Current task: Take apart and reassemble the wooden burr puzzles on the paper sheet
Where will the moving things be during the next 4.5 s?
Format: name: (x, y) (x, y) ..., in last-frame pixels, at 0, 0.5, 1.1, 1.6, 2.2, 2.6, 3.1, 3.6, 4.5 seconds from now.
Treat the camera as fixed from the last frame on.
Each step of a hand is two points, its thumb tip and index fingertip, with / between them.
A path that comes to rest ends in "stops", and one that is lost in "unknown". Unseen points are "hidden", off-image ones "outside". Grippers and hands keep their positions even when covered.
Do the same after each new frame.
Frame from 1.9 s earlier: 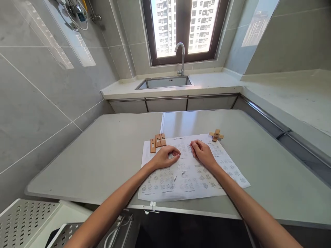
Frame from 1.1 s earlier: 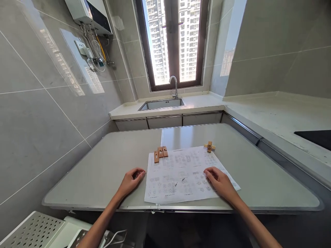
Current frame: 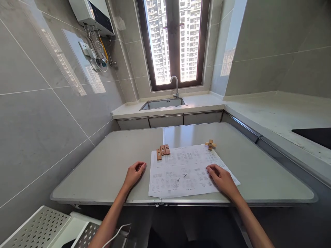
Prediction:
flat brown wooden slotted piece: (159, 154) (159, 154) (159, 154) (159, 154) (159, 154) (159, 154) (162, 148) (165, 149) hidden
flat brown wooden piece with T-shaped notch: (163, 150) (163, 150) (163, 150) (163, 150) (163, 150) (163, 150) (165, 149) (167, 149) (172, 157)
flat brown notched wooden piece with black mark: (167, 149) (167, 149) (167, 149) (167, 149) (167, 149) (167, 149) (168, 148) (169, 148) (175, 156)
left hand: (146, 165)/(146, 166) (146, 164)/(146, 166) (147, 166)/(147, 166) (148, 167)/(148, 168) (148, 167)/(148, 167) (149, 166)/(149, 165) (171, 155)/(165, 143) (172, 155)/(169, 144) (180, 165)/(179, 151)

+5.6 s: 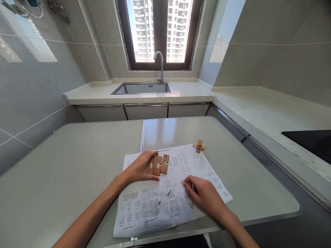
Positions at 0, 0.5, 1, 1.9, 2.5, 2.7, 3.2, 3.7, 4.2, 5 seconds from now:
flat brown wooden slotted piece: (151, 165) (146, 154) (147, 154) (148, 156) (149, 156) (149, 155) (152, 163) (155, 166) (153, 164) (169, 149)
flat brown notched wooden piece with black mark: (165, 164) (163, 161) (155, 162) (150, 168) (152, 167) (152, 164) (150, 163) (151, 164) (151, 166) (166, 146)
left hand: (158, 181)/(160, 153) (142, 159)/(146, 146) (138, 147)/(152, 150) (139, 156)/(153, 157) (141, 158)/(155, 156) (141, 157)/(155, 155) (150, 176)/(156, 158) (156, 187)/(157, 156) (155, 183)/(156, 154) (157, 172)/(159, 166)
right hand: (184, 183)/(186, 190) (163, 171)/(165, 167) (158, 176)/(156, 166) (156, 188)/(152, 173) (159, 181)/(157, 169) (158, 178)/(157, 170) (159, 169)/(158, 175) (159, 168)/(158, 174) (159, 170)/(157, 176) (171, 151)/(169, 154)

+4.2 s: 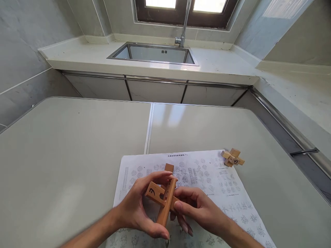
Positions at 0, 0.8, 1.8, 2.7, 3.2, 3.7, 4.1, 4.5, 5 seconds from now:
flat brown wooden slotted piece: (167, 203) (190, 163) (181, 170) (174, 185) (169, 188) stops
flat brown wooden piece with T-shaped notch: (169, 172) (167, 180) (155, 168) (170, 177) (176, 190) (174, 192) stops
flat brown notched wooden piece with black mark: (162, 197) (186, 158) (174, 167) (167, 189) (162, 197) (159, 199) stops
left hand: (169, 244)/(170, 175) (167, 193)/(171, 185) (154, 173)/(154, 173) (158, 183)/(166, 173) (160, 196)/(168, 183) (160, 201)/(161, 187) (163, 205)/(165, 191) (163, 205)/(165, 190) (164, 202)/(165, 188)
right hand: (175, 206)/(168, 207) (194, 168)/(188, 167) (187, 175)/(182, 173) (180, 186)/(180, 190) (179, 190)/(178, 199) (178, 193)/(179, 205) (178, 192)/(181, 206) (178, 192)/(180, 205) (178, 193)/(183, 207)

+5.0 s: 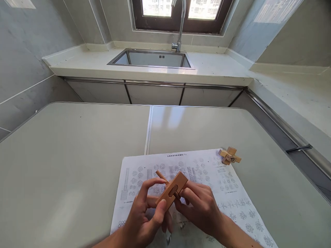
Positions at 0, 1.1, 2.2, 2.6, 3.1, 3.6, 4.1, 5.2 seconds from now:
flat brown wooden slotted piece: (168, 184) (169, 185) (170, 182) (171, 181) (193, 156) (210, 151) (209, 141) (209, 141)
flat brown wooden piece with T-shaped notch: (173, 190) (173, 186) (173, 181) (173, 180) (194, 157) (211, 154) (210, 141) (210, 141)
flat brown notched wooden piece with black mark: (160, 198) (167, 191) (170, 183) (171, 181) (194, 154) (210, 148) (208, 139) (208, 139)
left hand: (164, 199)/(164, 186) (164, 188)/(162, 180) (164, 183)/(158, 178) (163, 182)/(157, 177) (162, 183)/(158, 176) (163, 184)/(160, 179) (164, 185)/(163, 184) (159, 181)/(161, 184)
right hand: (177, 191)/(182, 204) (176, 192)/(183, 205) (178, 192)/(185, 206) (180, 190)/(184, 201) (198, 166)/(204, 176) (213, 155)/(218, 160) (197, 172)/(198, 182) (196, 166)/(193, 168)

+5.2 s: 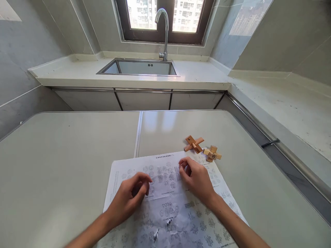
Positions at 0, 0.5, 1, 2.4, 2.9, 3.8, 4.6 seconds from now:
white printed instruction sheet: (168, 207) (168, 204) (165, 196) (166, 193) stops
left hand: (148, 184)/(150, 187) (130, 163)/(129, 163) (132, 165)/(131, 167) (136, 173)/(138, 173) stops
right hand: (182, 167)/(180, 169) (182, 164)/(181, 165) (181, 158)/(179, 160) (180, 161)/(178, 163) (179, 161)/(178, 163) (197, 149)/(202, 149) (202, 147)/(209, 147)

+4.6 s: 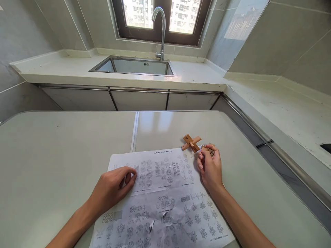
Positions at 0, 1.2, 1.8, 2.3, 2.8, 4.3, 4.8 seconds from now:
light wooden burr puzzle marked 2: (208, 152) (157, 209) (146, 197) (151, 211) (153, 209) (149, 198) (150, 198)
left hand: (133, 177)/(134, 178) (145, 238)/(162, 190) (143, 226)/(151, 181) outside/(159, 194) (157, 243)/(155, 192) (157, 225)/(152, 188) (158, 223)/(150, 190)
right hand: (201, 148)/(208, 149) (158, 231)/(157, 235) (160, 203)/(159, 199) (153, 217)/(155, 220) (164, 202)/(159, 203) (160, 200)/(154, 194) (161, 200)/(155, 193)

